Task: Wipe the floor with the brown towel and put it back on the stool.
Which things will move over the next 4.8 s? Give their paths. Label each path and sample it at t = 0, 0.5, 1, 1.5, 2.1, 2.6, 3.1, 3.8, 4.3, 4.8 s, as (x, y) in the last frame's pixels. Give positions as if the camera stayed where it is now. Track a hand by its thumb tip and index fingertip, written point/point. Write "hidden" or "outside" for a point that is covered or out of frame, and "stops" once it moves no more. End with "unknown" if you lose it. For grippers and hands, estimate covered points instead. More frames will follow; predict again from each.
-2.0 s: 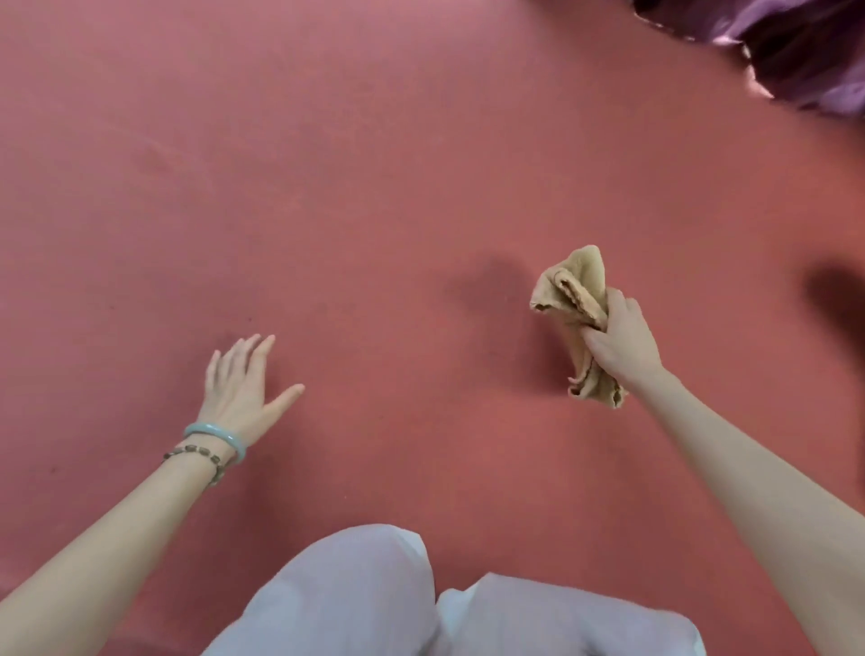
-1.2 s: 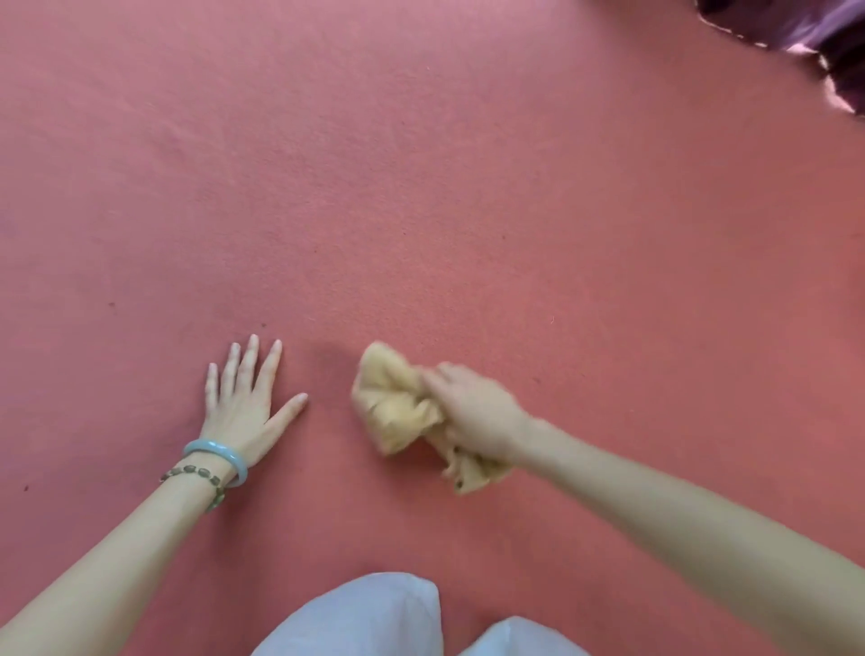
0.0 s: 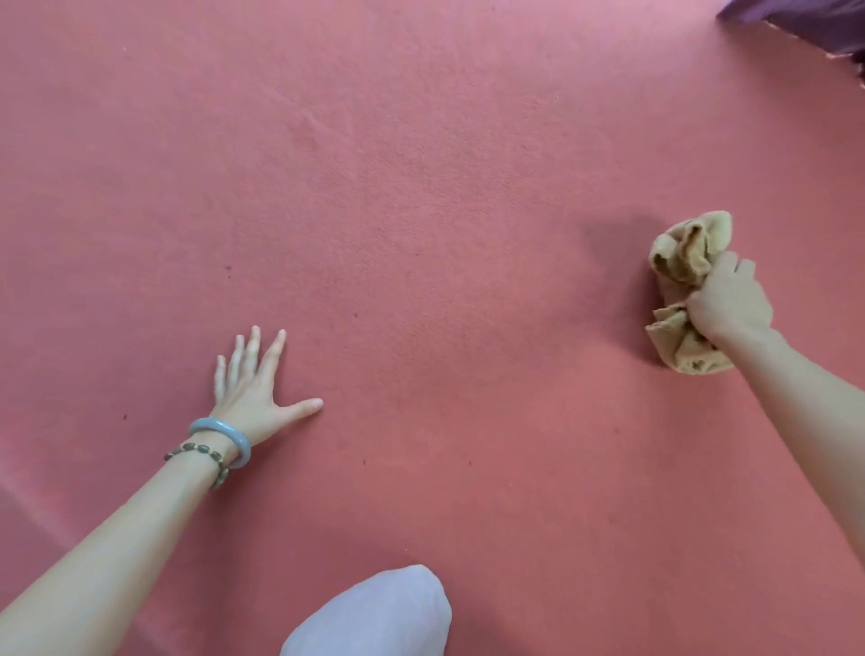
brown towel: (687, 292) (330, 364) (574, 224) (280, 320) (563, 322) (504, 385) (625, 325) (573, 238) (444, 205) (360, 199)
left hand: (321, 403)/(280, 327) (304, 377)/(269, 328) (332, 409)/(270, 328) (334, 413)/(269, 333) (332, 409)/(271, 327) (331, 410)/(272, 329) (346, 391)/(305, 299) (238, 300)/(224, 147) (151, 257)/(174, 149) (166, 230)/(203, 163)
right hand: (710, 292)/(722, 273) (346, 360)/(332, 341) (591, 220)/(605, 200) (299, 316)/(291, 294) (578, 335)/(571, 300) (515, 387)/(505, 351) (641, 317)/(647, 299) (582, 207)/(599, 196) (449, 193)/(467, 180) (357, 188)/(384, 171)

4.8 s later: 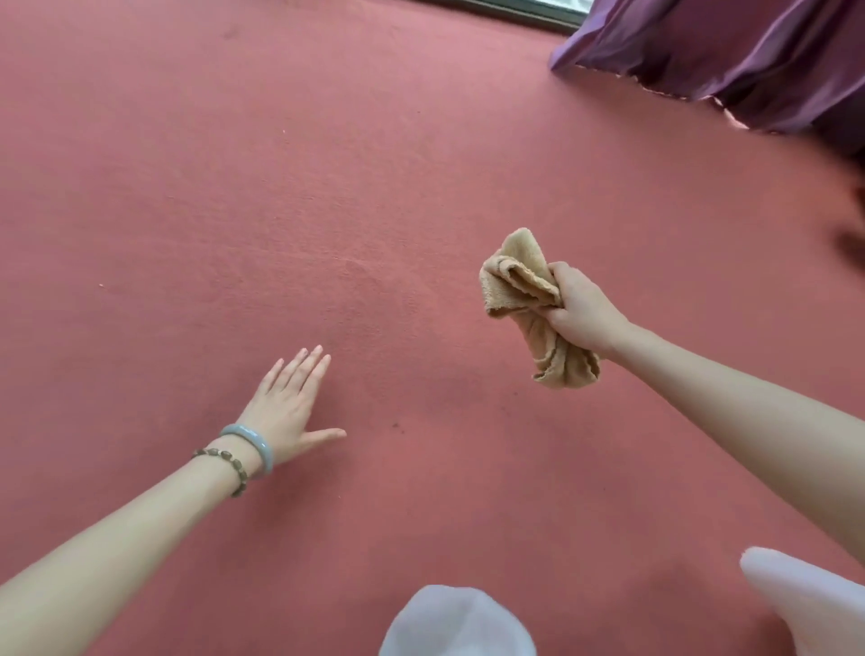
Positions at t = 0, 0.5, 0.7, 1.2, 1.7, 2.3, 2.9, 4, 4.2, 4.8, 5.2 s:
brown towel: (535, 308) (614, 376) (563, 380) (494, 368) (406, 344) (563, 281) (226, 329) (395, 274) (459, 279) (320, 407) (428, 274)
left hand: (346, 428)/(325, 351) (337, 447)/(322, 372) (345, 437)/(318, 368) (323, 429)/(294, 379) (290, 410)/(268, 365) (257, 423)/(203, 374) (260, 426)/(203, 378) (262, 421)/(204, 374) (259, 422)/(204, 372) (208, 419)/(148, 361) (250, 407)/(218, 280)
right hand: (536, 302)/(539, 280) (631, 372)/(623, 362) (577, 386)/(562, 356) (513, 363)/(494, 337) (423, 345)/(410, 325) (580, 273)/(587, 260) (246, 317)/(228, 300) (411, 264)/(398, 247) (473, 275)/(465, 256) (315, 399)/(293, 374) (435, 261)/(403, 230)

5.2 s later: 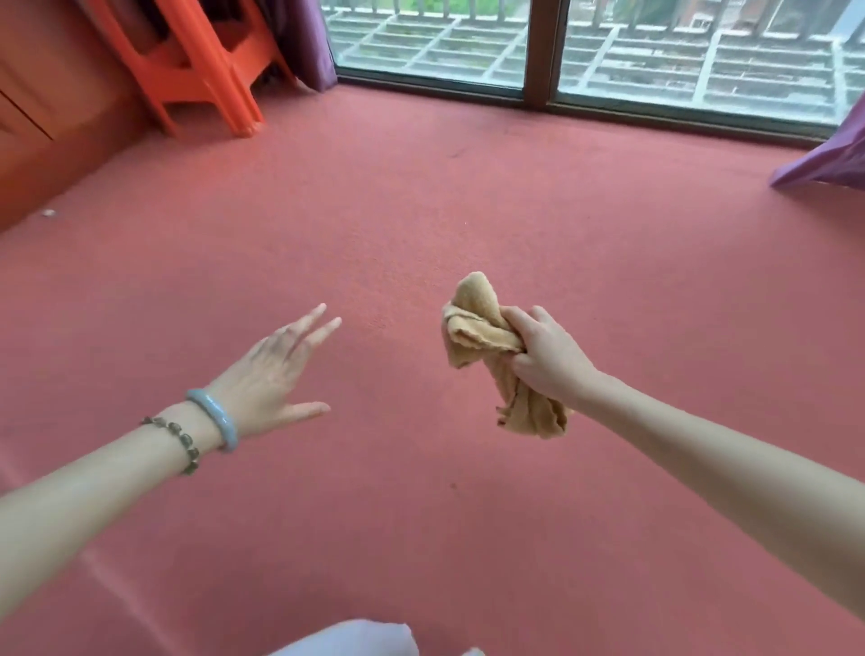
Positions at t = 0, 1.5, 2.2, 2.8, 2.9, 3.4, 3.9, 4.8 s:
brown towel: (500, 356) (395, 322) (282, 393) (434, 334) (386, 318) (294, 311) (268, 264) (158, 262)
left hand: (328, 408)/(335, 316) (219, 345)/(248, 294) (217, 363)/(243, 323) (206, 338)/(209, 305) (207, 338)/(207, 304) (188, 322)/(183, 294) (177, 317)/(181, 295) (173, 319)/(180, 295)
right hand: (507, 346)/(490, 314) (402, 319)/(400, 303) (275, 429)/(280, 402) (440, 326)/(456, 316) (389, 316)/(403, 303) (301, 308)/(304, 295) (270, 265)/(279, 250) (163, 258)/(166, 249)

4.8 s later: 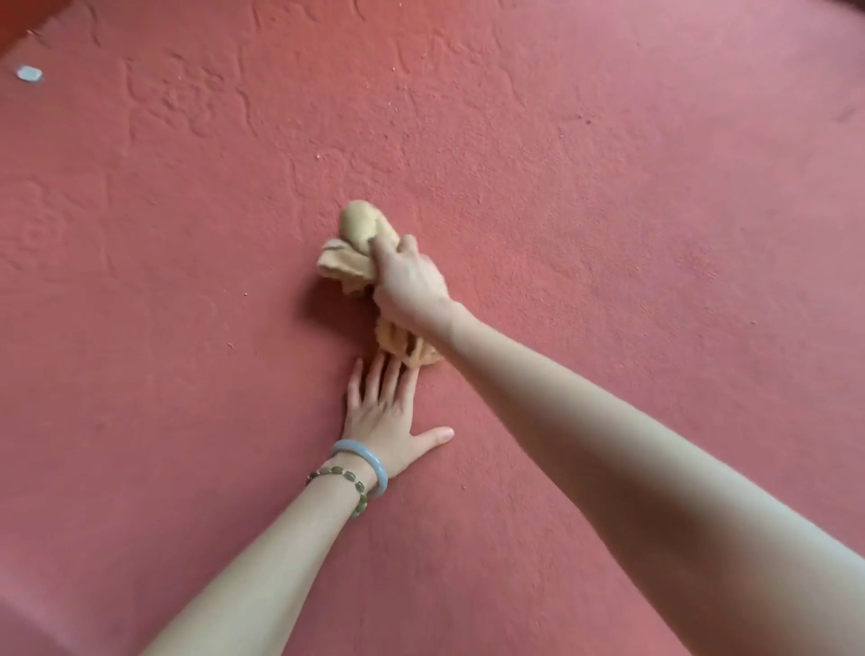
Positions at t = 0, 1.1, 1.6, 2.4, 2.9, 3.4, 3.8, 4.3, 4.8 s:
brown towel: (372, 277) (366, 557) (745, 473) (843, 526) (404, 499) (495, 188) (521, 58) (372, 213) (347, 179)
left hand: (454, 427)/(412, 345) (295, 454)/(279, 397) (402, 489)/(384, 415) (364, 456)/(337, 402) (317, 442)/(284, 389) (223, 417)/(155, 347) (209, 387)/(138, 341) (261, 359)/(181, 316) (248, 412)/(130, 355)
right hand: (389, 276)/(380, 246) (391, 562)/(370, 520) (769, 486)/(765, 447) outside (409, 496)/(396, 448) (501, 160)/(491, 124) (521, 52)/(519, 8) (381, 213)/(367, 193) (339, 165)/(345, 142)

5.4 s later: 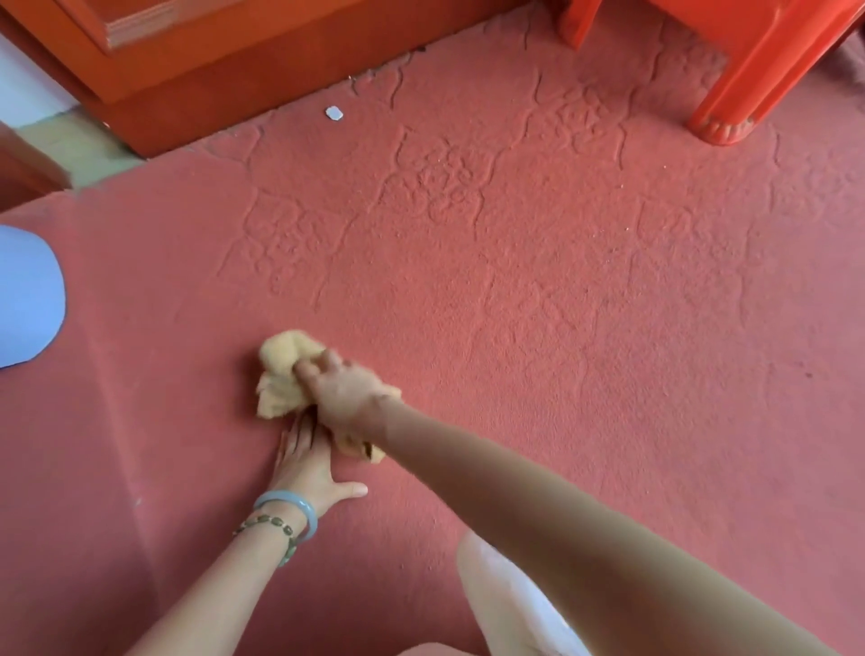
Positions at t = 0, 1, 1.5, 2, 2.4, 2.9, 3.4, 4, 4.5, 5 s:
brown towel: (311, 392) (417, 433) (699, 394) hidden hidden hidden hidden hidden hidden hidden
left hand: (374, 479)/(322, 400) (368, 483)/(320, 396) (357, 478)/(320, 397) unknown
right hand: (325, 402)/(305, 371) (431, 438)/(412, 402) (715, 387)/(718, 367) unknown

